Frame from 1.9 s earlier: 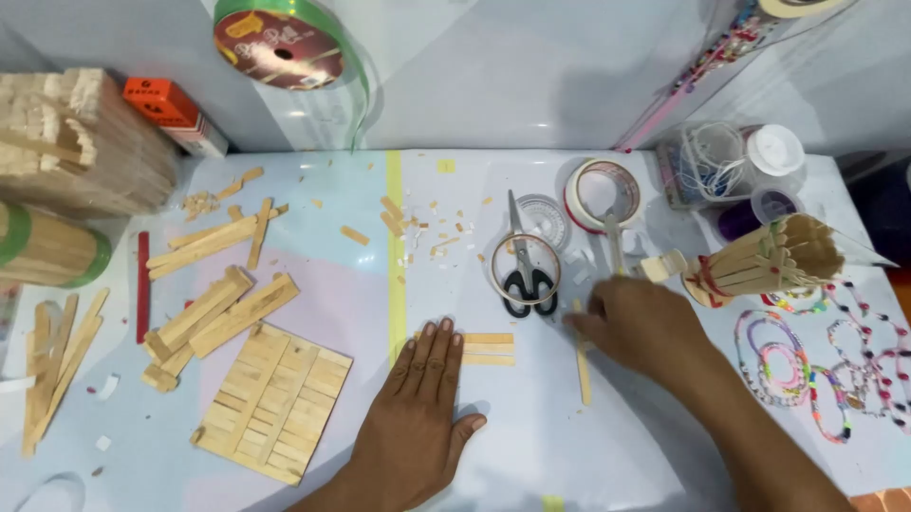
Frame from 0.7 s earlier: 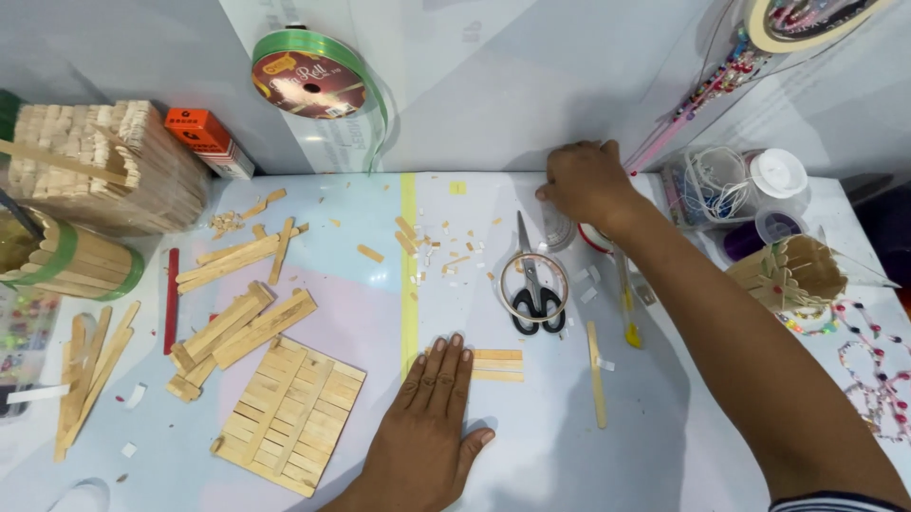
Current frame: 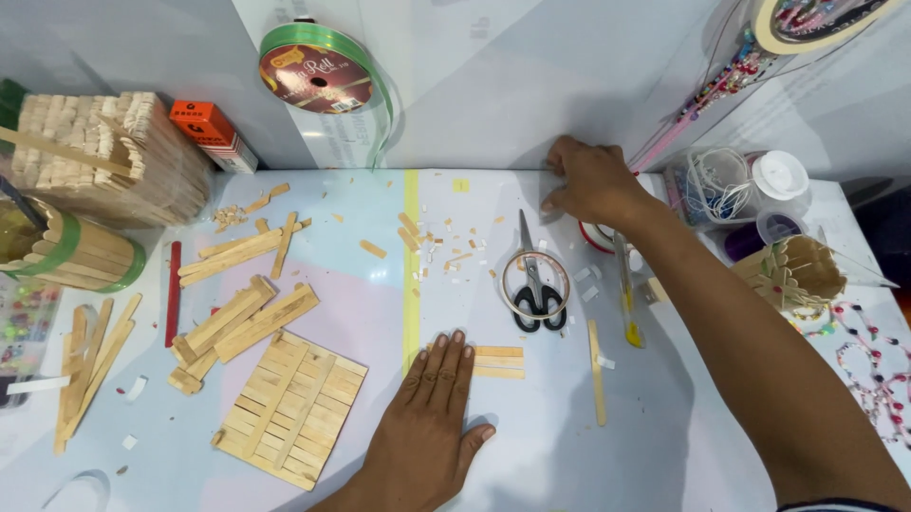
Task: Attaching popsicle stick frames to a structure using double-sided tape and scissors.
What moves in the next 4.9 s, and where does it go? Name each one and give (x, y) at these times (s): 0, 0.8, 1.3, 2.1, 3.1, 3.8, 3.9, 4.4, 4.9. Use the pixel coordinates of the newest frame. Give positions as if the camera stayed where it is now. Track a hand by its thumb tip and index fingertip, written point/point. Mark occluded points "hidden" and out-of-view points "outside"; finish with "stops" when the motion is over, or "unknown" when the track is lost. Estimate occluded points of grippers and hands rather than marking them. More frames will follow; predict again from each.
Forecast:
clear plastic protractor: (555, 208) (539, 383) (529, 381) (530, 383) (528, 382) (584, 355) (582, 374) stops
left hand: (495, 424)/(472, 350) (496, 422)/(473, 348) (489, 413)/(474, 348) (500, 371)/(503, 336) (506, 430)/(483, 347) (507, 435)/(481, 348) (505, 437)/(483, 351) (404, 252)/(382, 230) (404, 239)/(396, 227)
right hand: (546, 209)/(553, 173) (535, 356)/(532, 354) (529, 353)/(526, 356) (527, 355)/(522, 354) (525, 355)/(525, 358) (600, 342)/(589, 318) (608, 346)/(600, 326) (567, 312)/(563, 302) (577, 290)/(572, 278)

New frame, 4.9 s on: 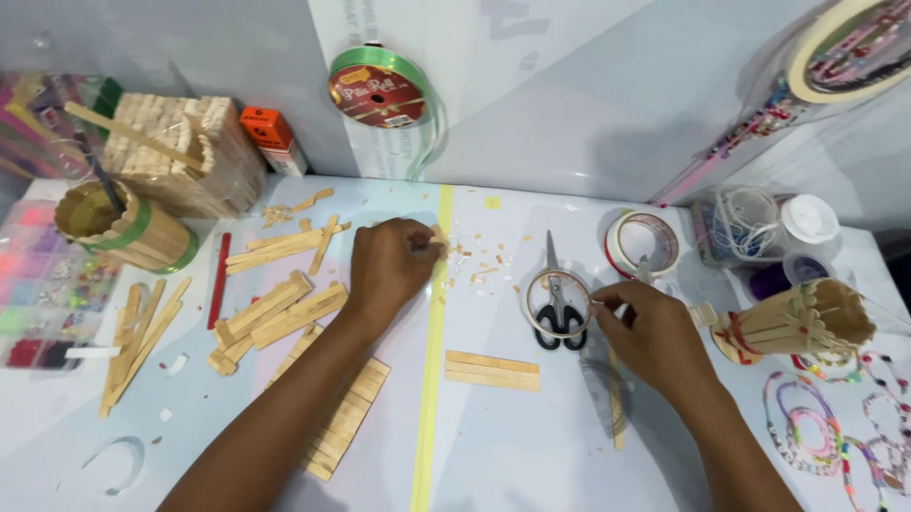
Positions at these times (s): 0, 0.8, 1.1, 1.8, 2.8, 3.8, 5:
thin double-sided tape roll: (559, 303) (543, 270) (536, 308) (535, 319) (542, 330) (546, 327) (539, 331)
small cut popsicle stick piece: (440, 242) (476, 279) (490, 312) (497, 324) (494, 311) (495, 304) (499, 311)
left hand: (438, 248)/(431, 236) (470, 270)/(470, 273) (484, 301)/(485, 251) (500, 318)/(503, 300) (485, 301)/(488, 279) (486, 302)/(476, 264) (495, 313)/(481, 264)
right hand: (601, 311)/(597, 299) (560, 310)/(555, 308) (578, 345)/(566, 341) (523, 338)/(523, 293) (527, 333)/(535, 316) (527, 327)/(535, 312) (519, 326)/(528, 311)

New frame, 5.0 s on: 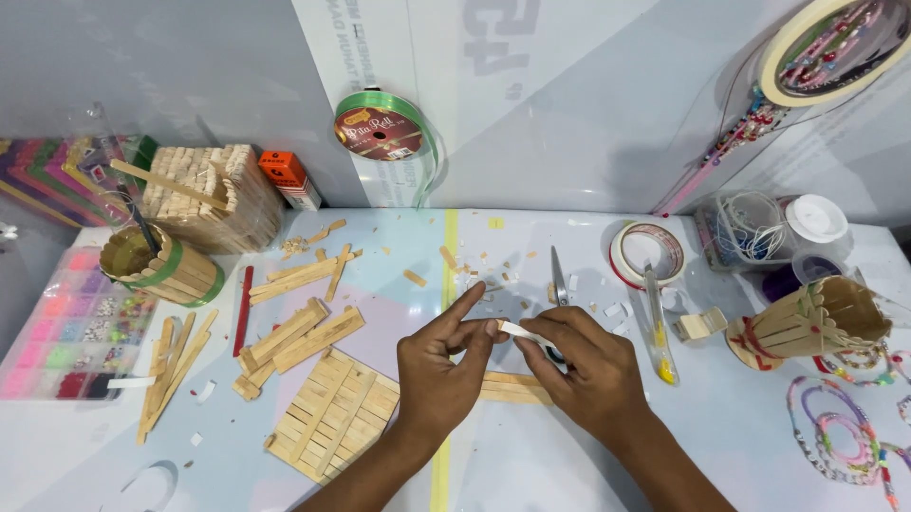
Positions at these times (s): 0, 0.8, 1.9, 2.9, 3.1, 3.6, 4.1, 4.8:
small cut popsicle stick piece: (501, 326) (502, 329) (505, 330) (507, 333) (507, 333) (509, 334) (512, 345) (515, 346)
left hand: (495, 327)/(480, 282) (493, 327)/(483, 284) (495, 327)/(483, 283) (501, 330)/(475, 282) (502, 331)/(477, 282) (501, 330)/(487, 288) (510, 345)/(495, 288) (509, 343)/(493, 286)
right hand: (519, 338)/(526, 323) (520, 342)/(526, 327) (521, 340)/(526, 326) (519, 341)/(523, 326) (520, 343)/(524, 324) (520, 342)/(524, 327) (529, 344)/(516, 334) (533, 351)/(528, 350)

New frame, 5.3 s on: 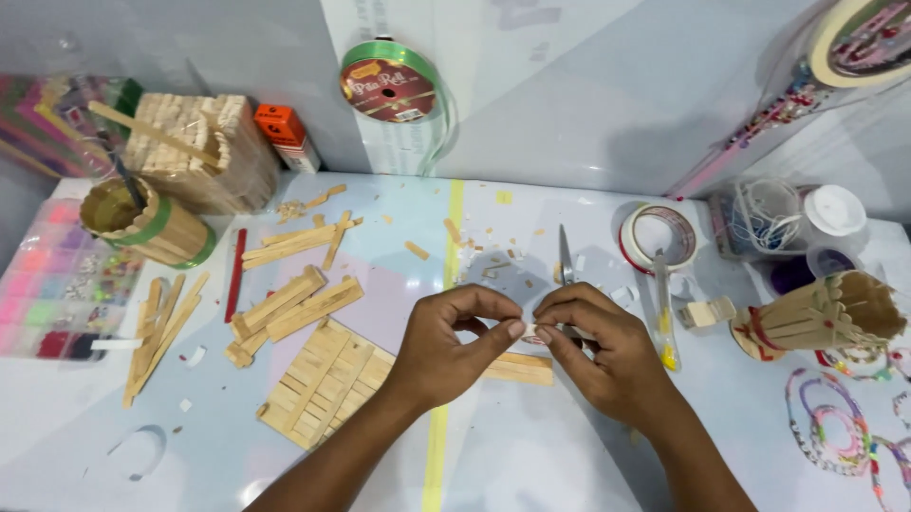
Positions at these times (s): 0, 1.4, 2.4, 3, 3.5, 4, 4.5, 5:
thin double-sided tape roll: (551, 334) (563, 314) (574, 278) (564, 268) (541, 269) (524, 267) (516, 259) (502, 246)
black-handled scissors: (567, 276) (567, 276) (567, 276) (567, 276) (567, 276) (573, 292) (574, 288) (604, 342)
small cut popsicle stick piece: (525, 327) (526, 311) (534, 327) (535, 309) (529, 310) (508, 292) (508, 292) (495, 280)
left hand: (521, 324)/(518, 320) (517, 319)/(524, 309) (527, 330)/(538, 339) (526, 316)/(539, 323) (525, 313)/(535, 324) (499, 294)/(509, 301) (500, 290)/(509, 304) (487, 284)/(499, 293)
right hand: (541, 334)/(536, 328) (554, 323)/(545, 294) (558, 312)/(558, 322) (543, 317)/(549, 306) (526, 320)/(530, 315) (589, 320)/(590, 294) (566, 319)/(584, 300) (627, 401)/(577, 342)

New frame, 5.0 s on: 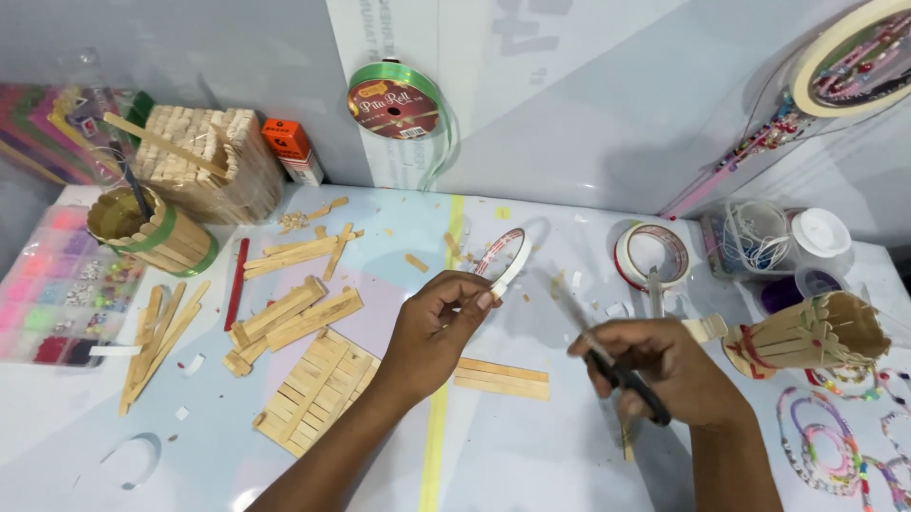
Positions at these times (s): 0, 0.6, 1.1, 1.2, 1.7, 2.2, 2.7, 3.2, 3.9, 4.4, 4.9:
black-handled scissors: (601, 356) (552, 346) (546, 340) (544, 339) (541, 337) (539, 337) (537, 336) (534, 327) (596, 295) (590, 277) (581, 278)
left hand: (487, 296)/(499, 306) (487, 296)/(495, 308) (497, 300)/(503, 311) (497, 301)/(502, 312) (495, 301)/(499, 313) (493, 299)/(499, 313) (490, 297)/(497, 311) (484, 298)/(486, 310) (475, 290)/(480, 304) (478, 289)/(489, 301) (478, 289)/(491, 300)
right hand: (623, 413)/(574, 355) (560, 391)/(536, 354) (546, 380)/(526, 344) (546, 380)/(523, 343) (541, 376)/(519, 339) (538, 377)/(518, 337) (532, 377)/(512, 334) (530, 368)/(512, 330) (610, 303)/(559, 293) (562, 306)/(577, 288) (570, 290)/(572, 282)

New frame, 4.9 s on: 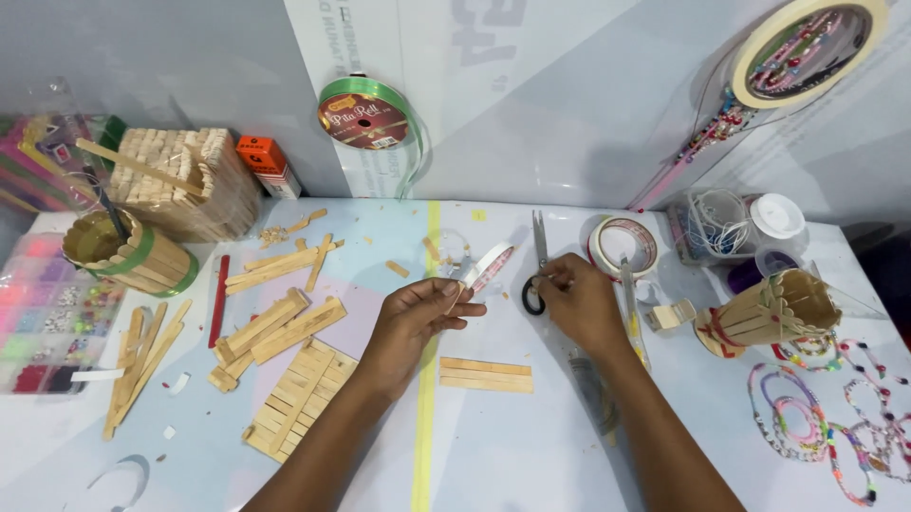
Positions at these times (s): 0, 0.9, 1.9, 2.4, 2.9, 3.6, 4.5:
thin double-sided tape roll: (487, 267) (535, 263) stops
black-handled scissors: (542, 267) (525, 248) stops
small cut popsicle stick piece: (460, 289) (456, 282) (471, 303) (468, 290) (467, 281) (449, 265) (437, 261)
clear and yellow utility knife: (631, 310) (631, 310) (631, 310) (631, 310) (631, 310) (630, 260) (494, 269)
left hand: (453, 287)/(467, 297) (454, 283)/(459, 278) (468, 303)/(472, 301) (463, 297)/(463, 313) (456, 296)/(462, 282) (437, 277)/(443, 266) (427, 273)/(431, 268)
right hand: (544, 284)/(546, 275) (538, 236)/(538, 230) (475, 289)/(472, 294) (470, 282)/(471, 293) (508, 274)/(507, 284) (629, 263)/(634, 251) (508, 282)/(500, 276)

